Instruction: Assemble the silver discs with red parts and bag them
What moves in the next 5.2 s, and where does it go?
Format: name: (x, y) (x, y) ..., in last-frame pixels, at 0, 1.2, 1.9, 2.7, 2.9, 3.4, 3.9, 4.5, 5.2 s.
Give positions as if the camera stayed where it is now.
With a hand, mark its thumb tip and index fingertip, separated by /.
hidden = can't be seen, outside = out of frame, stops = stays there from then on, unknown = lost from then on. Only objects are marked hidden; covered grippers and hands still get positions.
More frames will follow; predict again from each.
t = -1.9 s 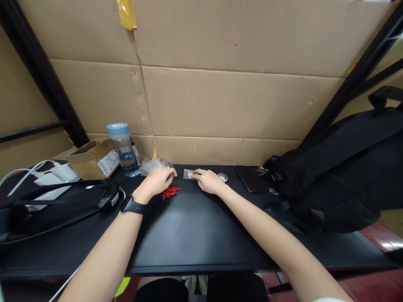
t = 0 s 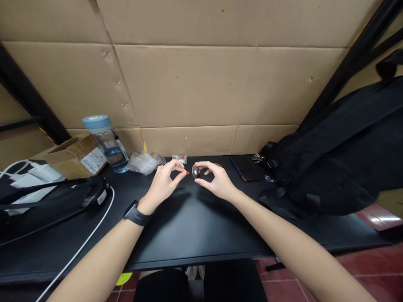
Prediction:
silver disc: (196, 171) (192, 176) (206, 183) (196, 190) (201, 189) stops
silver disc: hidden (216, 167) hidden hidden hidden (217, 168) (209, 163) (190, 175) (191, 176)
small red part: (187, 173) (190, 178) (194, 182) (199, 187) (203, 186) stops
left hand: (186, 173)/(184, 169) (188, 178)/(186, 173) (164, 164)/(164, 167) (188, 179)/(192, 174) (169, 175)/(169, 176) (169, 181)/(170, 184) (177, 166)/(177, 168) (190, 177)/(188, 170) (188, 176)/(186, 170)
right hand: (196, 181)/(195, 166) (195, 178)/(194, 181) (207, 182)/(211, 185) (200, 184)/(203, 188) (208, 177)/(207, 173) (216, 171)/(215, 167) (210, 170)/(208, 162) (193, 186)/(192, 173) (191, 184)/(195, 176)

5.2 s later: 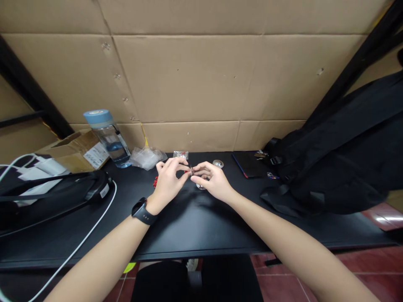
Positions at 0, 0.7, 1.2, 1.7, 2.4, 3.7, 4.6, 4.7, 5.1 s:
silver disc: (201, 185) (201, 185) (201, 185) (201, 185) (202, 184) (196, 173) (196, 171) (197, 171) (200, 170)
silver disc: (191, 171) (192, 176) (194, 177) (192, 175) (191, 185) (193, 172) (194, 171) (196, 171) (199, 170)
small red part: (203, 181) (203, 181) (203, 181) (203, 181) hidden hidden hidden (201, 173) (204, 170)
small red part: (189, 172) (189, 176) (190, 176) (196, 175) (188, 181) (188, 171) (190, 172) (191, 172) (194, 170)
left hand: (188, 171)/(187, 166) (189, 174)/(188, 172) (191, 175)/(190, 171) (193, 182)/(193, 164) (191, 183)/(193, 182) (189, 171)/(190, 172) (192, 173)/(192, 174) (186, 168)/(184, 171) (148, 166)/(150, 161)
right hand: (192, 179)/(195, 172) (193, 181)/(195, 179) (198, 179)/(198, 181) (202, 173)/(201, 175) (203, 182)/(203, 180) (198, 170)/(200, 173) (195, 176)/(194, 166) (195, 177)/(194, 166) (198, 175)/(197, 164)

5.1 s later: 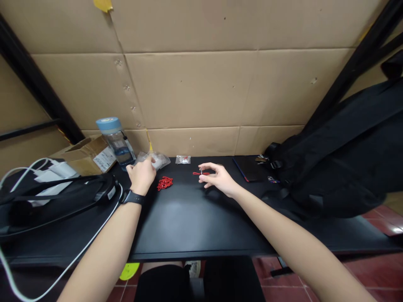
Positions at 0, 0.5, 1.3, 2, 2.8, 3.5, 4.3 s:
silver disc: (202, 173) (214, 161) (216, 180) (206, 178) hidden hidden hidden
silver disc: (201, 173) (212, 161) (214, 180) (205, 179) hidden hidden hidden
small red part: (206, 174) (218, 162) (218, 180) (208, 178) hidden hidden hidden
small red part: (196, 174) (207, 160) hidden hidden hidden hidden hidden
small clear plastic bag: (150, 159) (190, 167) (201, 177) (200, 179) (199, 175) (197, 178) (199, 163)
left hand: (153, 170)/(155, 165) (187, 174)/(192, 167) (201, 197)/(210, 191) (200, 199)/(210, 193) (193, 180)/(194, 181) (189, 181)/(194, 167) (168, 164)/(168, 157)
right hand: (200, 178)/(199, 168) (209, 168)/(208, 157) (216, 192)/(216, 185) (208, 185)/(205, 177) (206, 176)/(205, 177) (203, 182)/(199, 176) (202, 173)/(199, 166)

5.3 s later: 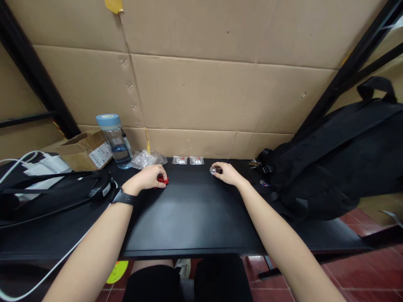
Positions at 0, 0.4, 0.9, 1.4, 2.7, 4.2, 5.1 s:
silver disc: (214, 169) (214, 170) (214, 170) (214, 169) (194, 176) (200, 190) (200, 190)
small red part: hidden (165, 179) (178, 178) (185, 178) (191, 177) (201, 188) (201, 188)
left hand: (165, 185)/(165, 182) (168, 186)/(169, 184) (179, 179)/(179, 181) (186, 180)/(187, 178) (191, 177)/(192, 177) (166, 172)/(167, 174) (170, 182)/(167, 182)
right hand: (216, 173)/(211, 168) (215, 173)/(213, 169) (214, 173)/(213, 169) (215, 173)/(213, 165) (195, 174)/(194, 179) (205, 178)/(203, 179) (214, 174)/(211, 166)

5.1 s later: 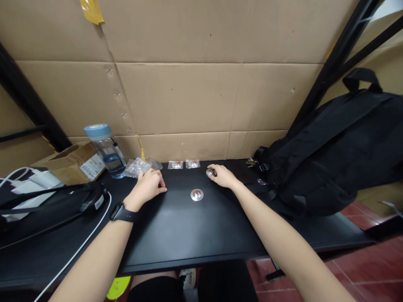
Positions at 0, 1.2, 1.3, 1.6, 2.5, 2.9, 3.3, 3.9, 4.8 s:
silver disc: (210, 172) (198, 173) (194, 174) (188, 177) (184, 181) (186, 182) (186, 181) (196, 181) (193, 185)
small red part: hidden (179, 179) (179, 178) (182, 178) (181, 182) (183, 181) (190, 180) (199, 179) hidden
left hand: (166, 189)/(162, 190) (182, 181)/(183, 182) (183, 180)/(185, 180) (183, 180)/(185, 178) (184, 182)/(186, 174) (185, 181)/(181, 173) (182, 178)/(182, 171) (180, 188)/(187, 186) (172, 180)/(177, 178)
right hand: (211, 176)/(207, 169) (199, 180)/(195, 172) (195, 183)/(192, 172) (191, 186)/(189, 172) (184, 192)/(189, 181) (189, 181)/(187, 183) (191, 181)/(191, 183) (200, 177)/(200, 180) (194, 188)/(189, 187)

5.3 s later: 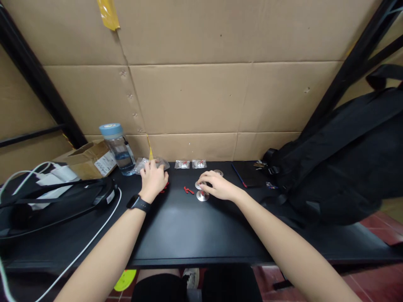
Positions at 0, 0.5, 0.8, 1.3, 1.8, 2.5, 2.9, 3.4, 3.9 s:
silver disc: (203, 195) (203, 195) (203, 195) (203, 199) (203, 184) (199, 179) (197, 178) (196, 177) (211, 168)
silver disc: (199, 185) (199, 184) (199, 184) (201, 187) (198, 182) (197, 178) (195, 178) (194, 177) (209, 168)
small red part: (203, 194) (203, 194) (203, 194) (206, 195) hidden hidden (201, 178) (200, 178) (215, 168)
small clear plastic bag: (150, 164) (141, 160) (189, 170) (193, 172) stops
left hand: (166, 173)/(165, 169) (156, 169)/(154, 163) (190, 185)/(196, 179) (198, 189)/(201, 185) (193, 181)/(194, 182) (193, 178)/(194, 180) (193, 178)/(194, 179) (192, 177)/(193, 180) (190, 179)/(191, 170)
right hand: (200, 187)/(197, 188) (202, 186)/(199, 186) (203, 189)/(197, 190) (203, 203)/(201, 200) (207, 182)/(207, 184) (198, 175)/(201, 174) (197, 183)/(196, 173) (196, 182)/(194, 171) (209, 175)/(207, 164)

